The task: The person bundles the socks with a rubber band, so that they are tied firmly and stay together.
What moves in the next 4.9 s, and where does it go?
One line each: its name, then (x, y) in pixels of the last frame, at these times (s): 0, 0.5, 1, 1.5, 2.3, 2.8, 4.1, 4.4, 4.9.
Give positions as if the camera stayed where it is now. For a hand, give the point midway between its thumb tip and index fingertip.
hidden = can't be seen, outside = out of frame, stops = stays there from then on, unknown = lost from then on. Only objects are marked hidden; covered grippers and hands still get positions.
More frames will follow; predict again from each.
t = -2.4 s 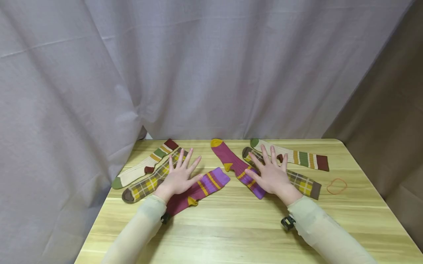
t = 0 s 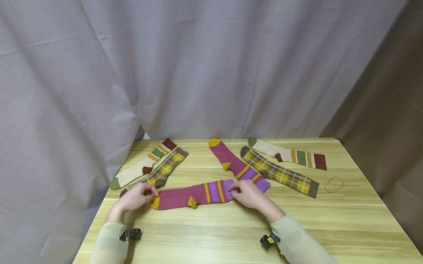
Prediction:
magenta sock with yellow and purple stripes: (193, 195) (201, 198) (210, 201) (214, 204) stops
left hand: (164, 195) (174, 190) (180, 191) (182, 194) (179, 195) (181, 196) (187, 185) (201, 177) (217, 155)
right hand: (237, 190) (246, 200) (255, 203) (259, 204) (258, 199) (258, 200) (263, 188) (266, 185) (265, 185)

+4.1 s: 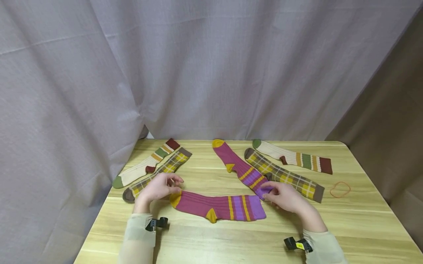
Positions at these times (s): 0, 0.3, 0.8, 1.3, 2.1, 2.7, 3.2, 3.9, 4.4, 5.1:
magenta sock with yellow and purple stripes: (239, 165) (239, 165) (239, 165) (238, 165) (239, 166) (236, 166) (232, 168) (226, 177) (223, 181) (222, 183)
left hand: (190, 186) (205, 178) (221, 156) (223, 149) (224, 147) (219, 149) (211, 150) (202, 163) (193, 165) (195, 172)

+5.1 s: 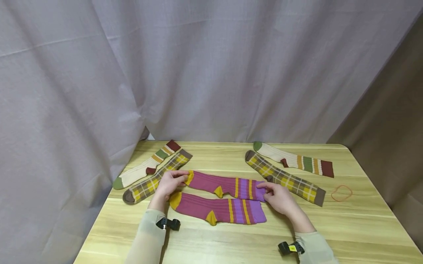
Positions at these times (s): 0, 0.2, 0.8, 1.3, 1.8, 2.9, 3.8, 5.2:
magenta sock with yellow and purple stripes: (223, 185) (223, 185) (223, 185) (223, 179) (217, 187) (215, 203) (216, 209) (217, 201)
left hand: (195, 174) (196, 174) (196, 173) (193, 169) (185, 174) (178, 191) (183, 203) (184, 191)
right hand: (267, 190) (266, 189) (267, 183) (272, 175) (266, 181) (264, 195) (260, 207) (264, 197)

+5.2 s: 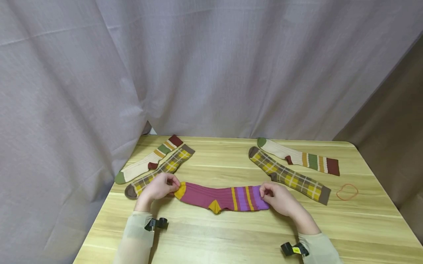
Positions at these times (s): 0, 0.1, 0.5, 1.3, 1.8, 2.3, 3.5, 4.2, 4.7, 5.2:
brown and yellow plaid sock: (163, 171) (163, 171) (163, 171) (163, 171) (173, 165) (166, 174) (201, 172) stops
left hand: (186, 187) (186, 186) (186, 186) (185, 162) (188, 159) (191, 160) (230, 168) (224, 166) (179, 162) (175, 166)
right hand: (268, 195) (267, 195) (267, 195) (266, 189) (267, 185) (267, 186) (267, 184) (266, 184) (250, 170) (245, 163)

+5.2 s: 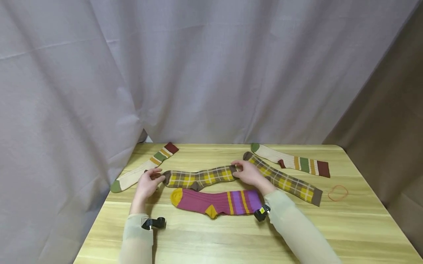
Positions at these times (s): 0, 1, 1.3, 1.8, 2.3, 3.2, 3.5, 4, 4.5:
brown and yellow plaid sock: (198, 179) (197, 179) (197, 179) (197, 178) (200, 179) (201, 175) (202, 171) (208, 183) (213, 191)
left hand: (171, 173) (173, 177) (174, 177) (173, 174) (174, 172) (176, 171) (175, 167) (180, 170) (184, 177)
right hand: (239, 168) (237, 172) (237, 172) (237, 172) (238, 168) (241, 163) (245, 161) (254, 174) (260, 181)

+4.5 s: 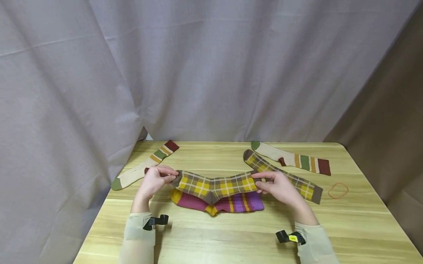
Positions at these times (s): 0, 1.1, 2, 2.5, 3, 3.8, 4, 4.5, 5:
brown and yellow plaid sock: (213, 188) (213, 197) stops
left hand: (184, 175) (185, 183) (186, 187) (186, 189) (186, 193) (184, 193) (184, 191) (182, 189) (182, 186)
right hand: (260, 179) (261, 187) (260, 192) stops

